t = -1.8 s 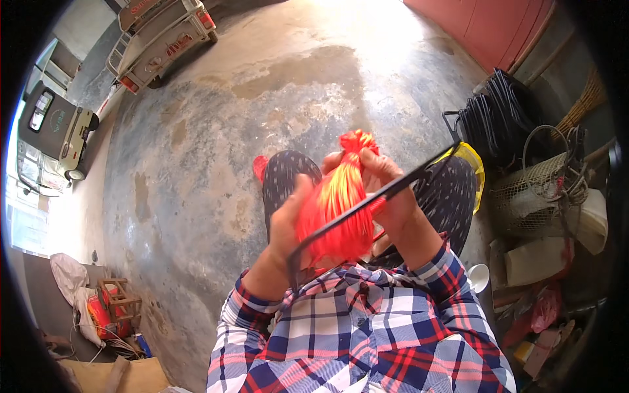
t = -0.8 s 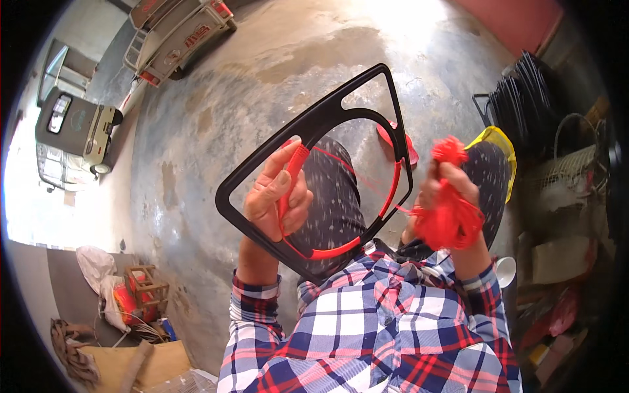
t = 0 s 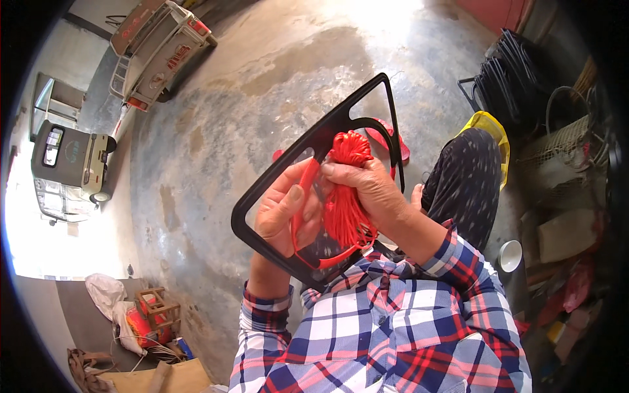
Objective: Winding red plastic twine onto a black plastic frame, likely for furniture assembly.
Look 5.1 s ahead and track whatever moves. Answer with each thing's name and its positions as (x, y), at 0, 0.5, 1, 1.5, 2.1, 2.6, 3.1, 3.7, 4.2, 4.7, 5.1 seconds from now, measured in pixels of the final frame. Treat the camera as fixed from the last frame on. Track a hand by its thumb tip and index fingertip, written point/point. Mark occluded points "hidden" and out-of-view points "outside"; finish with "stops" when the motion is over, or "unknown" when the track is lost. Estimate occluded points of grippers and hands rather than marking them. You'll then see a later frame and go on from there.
black plastic frame with inner ring: (324, 185) (329, 179) (332, 181) (351, 190) (312, 187) (341, 163) (343, 170) (304, 194) (292, 189) (293, 193) (293, 168)
bundle of red plastic twine: (348, 189) (318, 214) (326, 202) (340, 148) (421, 212) (338, 122) (369, 110) (307, 135) (425, 103) (307, 220) (375, 167)
left hand: (293, 187)/(311, 158) (251, 171)/(322, 157) (304, 190)/(331, 162) (266, 183)/(350, 178) (273, 183)/(290, 154) (309, 216)/(313, 167) (305, 222)/(310, 181) (289, 245)/(279, 202) (269, 233)/(260, 192) (188, 205)/(267, 171) (245, 185)/(246, 158)
right hand: (330, 162)/(328, 170) (330, 217)/(323, 180) (350, 177)/(335, 172) (386, 153)/(367, 148) (430, 176)/(394, 193) (380, 110)/(354, 92) (419, 90)/(375, 84) (328, 157)/(317, 112) (477, 95)/(439, 61) (306, 222)/(289, 202) (383, 152)/(365, 138)

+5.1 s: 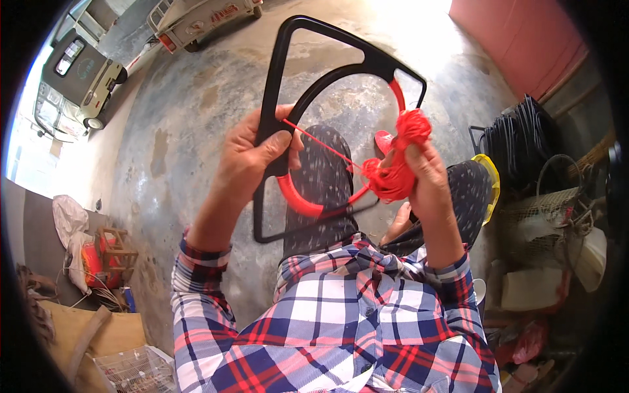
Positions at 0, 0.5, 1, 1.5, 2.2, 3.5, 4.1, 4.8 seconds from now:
black plastic frame with inner ring: (336, 133) (343, 174) (368, 175) (361, 170) (341, 179) (372, 164) (353, 173) (351, 178)
bundle of red plastic twine: (399, 159) (383, 179) (339, 150) (348, 139) (379, 181) (345, 150) (380, 126) (387, 202)
left hand: (288, 131)/(296, 110) (298, 165)/(300, 167) (329, 180)/(335, 168) (329, 179)/(331, 169) (299, 172)/(304, 179) (342, 176)/(347, 159) (319, 173)/(319, 171) (317, 163)/(317, 171)
right hand: (412, 147)/(397, 133) (385, 160)/(377, 154) (369, 160)/(359, 140) (337, 154)/(347, 127) (387, 175)/(382, 159) (330, 167)/(348, 132) (425, 110)/(402, 104) (418, 193)/(389, 182)

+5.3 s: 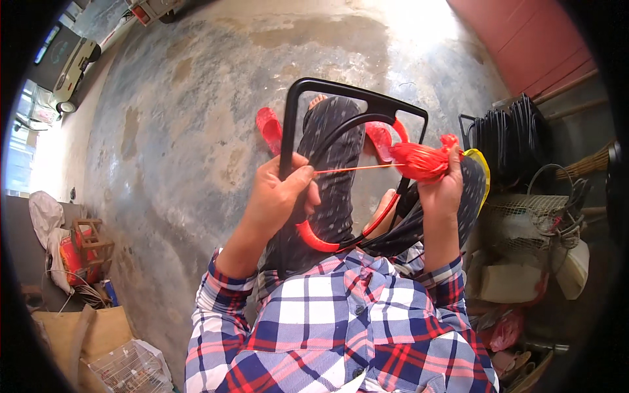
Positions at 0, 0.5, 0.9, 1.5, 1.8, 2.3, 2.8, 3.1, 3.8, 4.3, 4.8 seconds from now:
black plastic frame with inner ring: (349, 172) (365, 173) (370, 174) (367, 174) (338, 173) (330, 173) (369, 174) (367, 172) (324, 172) (371, 175) (373, 175)
bundle of red plastic twine: (425, 160) (354, 154) (345, 138) (374, 135) (489, 201) (451, 228) (348, 137) (350, 148) (471, 251) (354, 138) (372, 143)
left hand: (309, 166)/(310, 172) (326, 179)/(326, 177) (331, 181)/(337, 169) (329, 180)/(334, 165) (299, 169)/(295, 166) (290, 160)/(291, 165) (333, 181)/(340, 167) (332, 177)/(342, 156) (286, 161)/(288, 163) (336, 181)/(337, 172) (340, 179)/(343, 172)
right hand: (459, 148)/(444, 141) (346, 145)/(344, 136) (378, 149)/(363, 117) (403, 144)/(392, 117) (534, 185)/(509, 180) (462, 212)/(452, 204) (365, 150)/(353, 138) (358, 158)/(371, 128) (484, 248)/(453, 235) (355, 156)/(349, 147) (363, 160)/(373, 135)

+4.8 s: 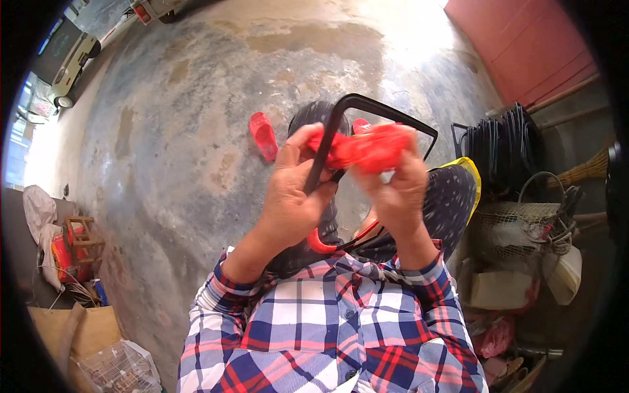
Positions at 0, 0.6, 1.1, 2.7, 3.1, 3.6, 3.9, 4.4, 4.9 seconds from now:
black plastic frame with inner ring: (364, 181) (319, 179) (364, 180) (353, 179) (356, 181) (340, 178) (329, 179) (362, 182) (358, 180)
bundle of red plastic twine: (364, 149) (408, 234) (341, 146) (327, 143) (372, 141) (425, 192) (388, 230) (333, 147) (376, 137)
left hand: (331, 184)/(335, 177) (279, 166)/(281, 169) (328, 188)/(335, 170) (319, 185)/(325, 165) (326, 187)/(328, 180) (309, 171)/(309, 166) (294, 168)/(297, 170) (325, 185)/(328, 171) (322, 182)/(321, 178)
right hand: (354, 166)/(364, 142) (416, 223)/(400, 208) (356, 165)/(346, 146) (362, 160)/(354, 147) (371, 162)/(382, 134) (467, 176)/(424, 153) (400, 215)/(376, 192) (354, 155)/(340, 146) (390, 151)/(394, 128)

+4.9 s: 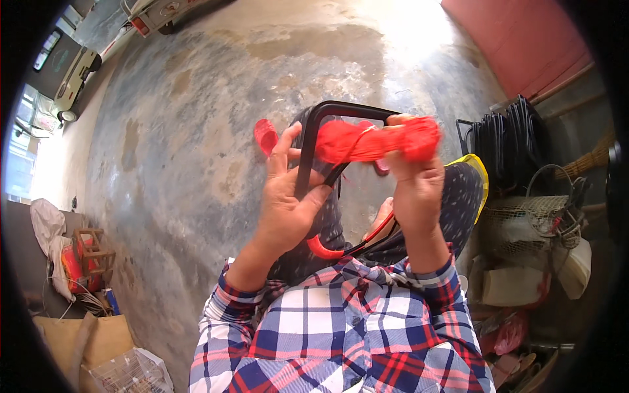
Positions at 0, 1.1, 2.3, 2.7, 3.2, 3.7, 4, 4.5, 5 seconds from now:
black plastic frame with inner ring: (362, 185) (351, 185) (353, 186) (353, 185) (338, 184) (346, 185) (360, 186) (360, 187) (341, 185)
bundle of red plastic twine: (376, 140) (320, 158) (363, 165) (325, 156) (425, 193) (385, 191) (330, 152) (367, 148) (390, 220)
left hand: (326, 189)/(324, 185) (319, 179)/(319, 162) (314, 181)/(314, 180) (323, 183)/(326, 161) (305, 179)/(302, 175) (320, 174)/(322, 177) (327, 185)/(325, 180) (332, 186)/(336, 174) (308, 171)/(310, 176)
right hand: (391, 154)/(395, 130) (367, 163)/(362, 147) (356, 169)/(357, 162) (356, 178)/(366, 146) (457, 187)/(416, 158) (392, 171)/(382, 164) (354, 158)/(344, 141) (363, 162)/(370, 133) (424, 203)/(388, 195)

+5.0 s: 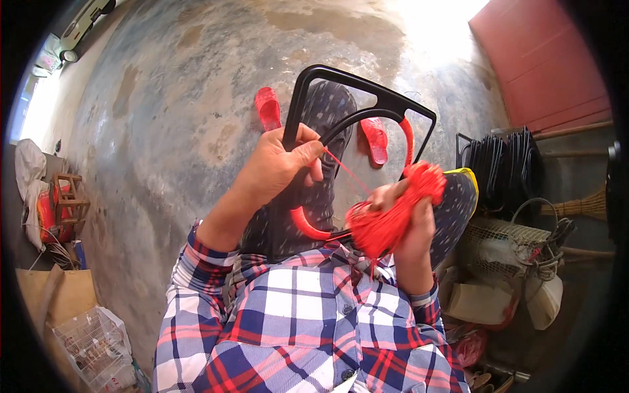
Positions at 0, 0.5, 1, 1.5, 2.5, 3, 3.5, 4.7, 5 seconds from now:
black plastic frame with inner ring: (352, 165) (375, 170) (379, 173) (328, 159) (366, 169) (355, 164) (320, 160) (354, 162) (327, 161)
bundle of red plastic twine: (395, 211) (358, 125) (383, 138) (397, 239) (336, 135) (419, 126) (396, 251) (412, 124) (415, 237)
left hand: (322, 143)/(320, 149) (339, 165)/(340, 157) (352, 168)/(358, 161) (292, 134)/(292, 135) (328, 161)/(325, 153) (317, 153)/(312, 147) (280, 131)/(283, 135) (318, 147)/(312, 143) (288, 135)/(291, 136)
right hand: (432, 201)/(397, 186) (369, 145)/(360, 126) (364, 155)/(387, 127) (417, 245)/(384, 208) (378, 145)/(366, 123) (468, 142)/(461, 115) (412, 244)/(383, 219) (461, 141)/(455, 110) (451, 234)/(406, 208)

